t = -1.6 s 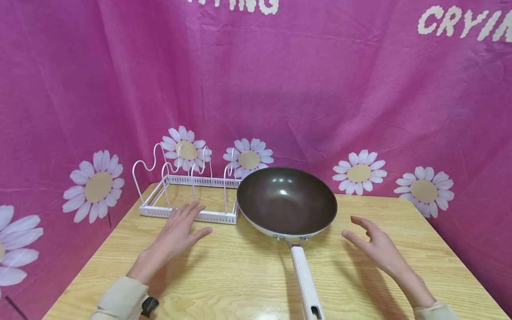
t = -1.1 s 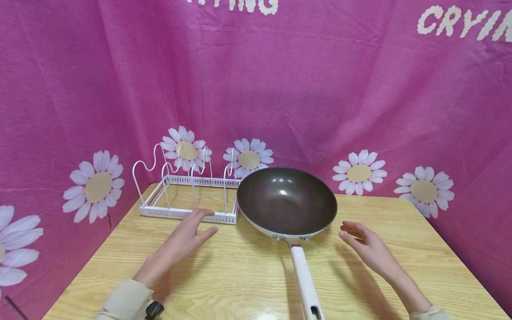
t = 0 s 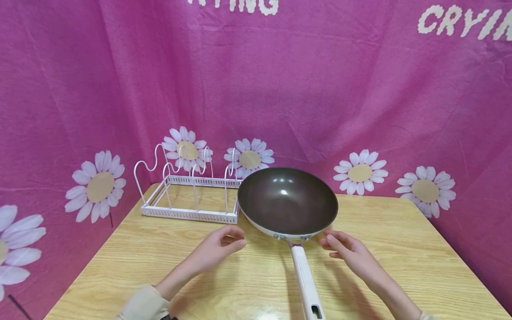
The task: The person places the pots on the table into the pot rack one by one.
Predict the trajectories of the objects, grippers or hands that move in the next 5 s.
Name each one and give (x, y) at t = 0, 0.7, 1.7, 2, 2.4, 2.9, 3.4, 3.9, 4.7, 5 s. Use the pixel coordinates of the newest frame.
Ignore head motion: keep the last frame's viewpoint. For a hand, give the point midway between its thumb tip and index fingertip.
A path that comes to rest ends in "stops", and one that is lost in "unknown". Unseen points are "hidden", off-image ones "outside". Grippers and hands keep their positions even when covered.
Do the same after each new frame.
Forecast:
left hand: (249, 236) (272, 251) (289, 275) (292, 281) (298, 292) (306, 302) (310, 310) unknown
right hand: (325, 230) (315, 241) (302, 251) (298, 257) (297, 259) (295, 266) (292, 269) (284, 270) (277, 263) (278, 263)

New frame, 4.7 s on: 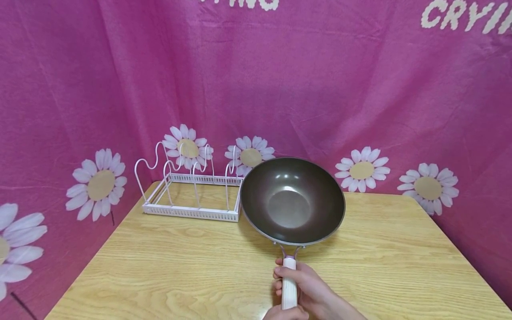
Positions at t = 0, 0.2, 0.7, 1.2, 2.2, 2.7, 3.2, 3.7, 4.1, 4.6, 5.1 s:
white wok with dark interior and white handle: (293, 207) (292, 207) (293, 207) (293, 207) (294, 206) (296, 195) (293, 184) (291, 173) (287, 165) (282, 154) (275, 148)
left hand: (39, 205) (38, 208) (41, 206) (40, 206) (37, 210) (36, 208) (302, 300) (299, 289) (293, 287) (290, 281) (285, 278)
right hand: (278, 261) (279, 261) (279, 261) (275, 262) (278, 259) (280, 255) (278, 247) (275, 238) (270, 234) (266, 228) (262, 228)

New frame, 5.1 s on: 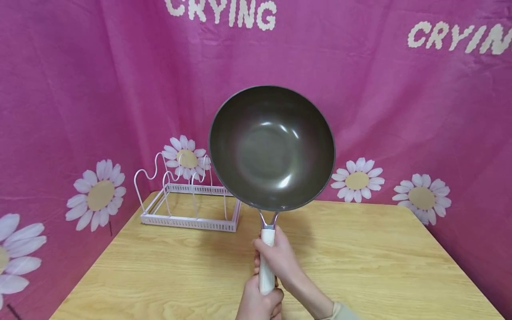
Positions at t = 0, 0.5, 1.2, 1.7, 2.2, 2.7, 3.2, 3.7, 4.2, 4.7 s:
white wok with dark interior and white handle: (272, 157) (271, 154) (272, 142) (271, 132) (261, 126) (254, 120) (239, 118) (231, 120) (219, 124) (206, 127)
left hand: (282, 287) (277, 281) (282, 275) (280, 285) (273, 277) (259, 258) (249, 256) (238, 253) (225, 256) (218, 257)
right hand: (259, 236) (257, 231) (257, 229) (255, 229) (246, 226) (237, 225) (230, 226) (220, 227) (207, 230) (198, 229)

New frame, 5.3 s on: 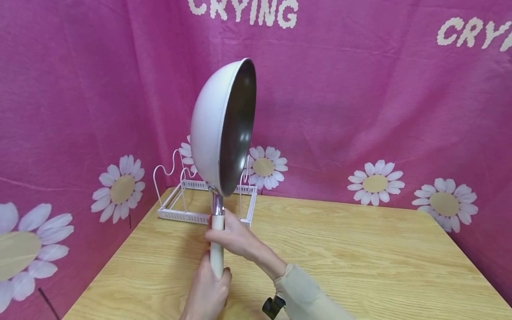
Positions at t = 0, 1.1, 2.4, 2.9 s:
white wok with dark interior and white handle: (223, 136) (222, 153) (230, 175) hidden
left hand: (230, 258) (231, 266) (238, 276) unknown
right hand: (212, 230) (213, 237) (221, 244) unknown

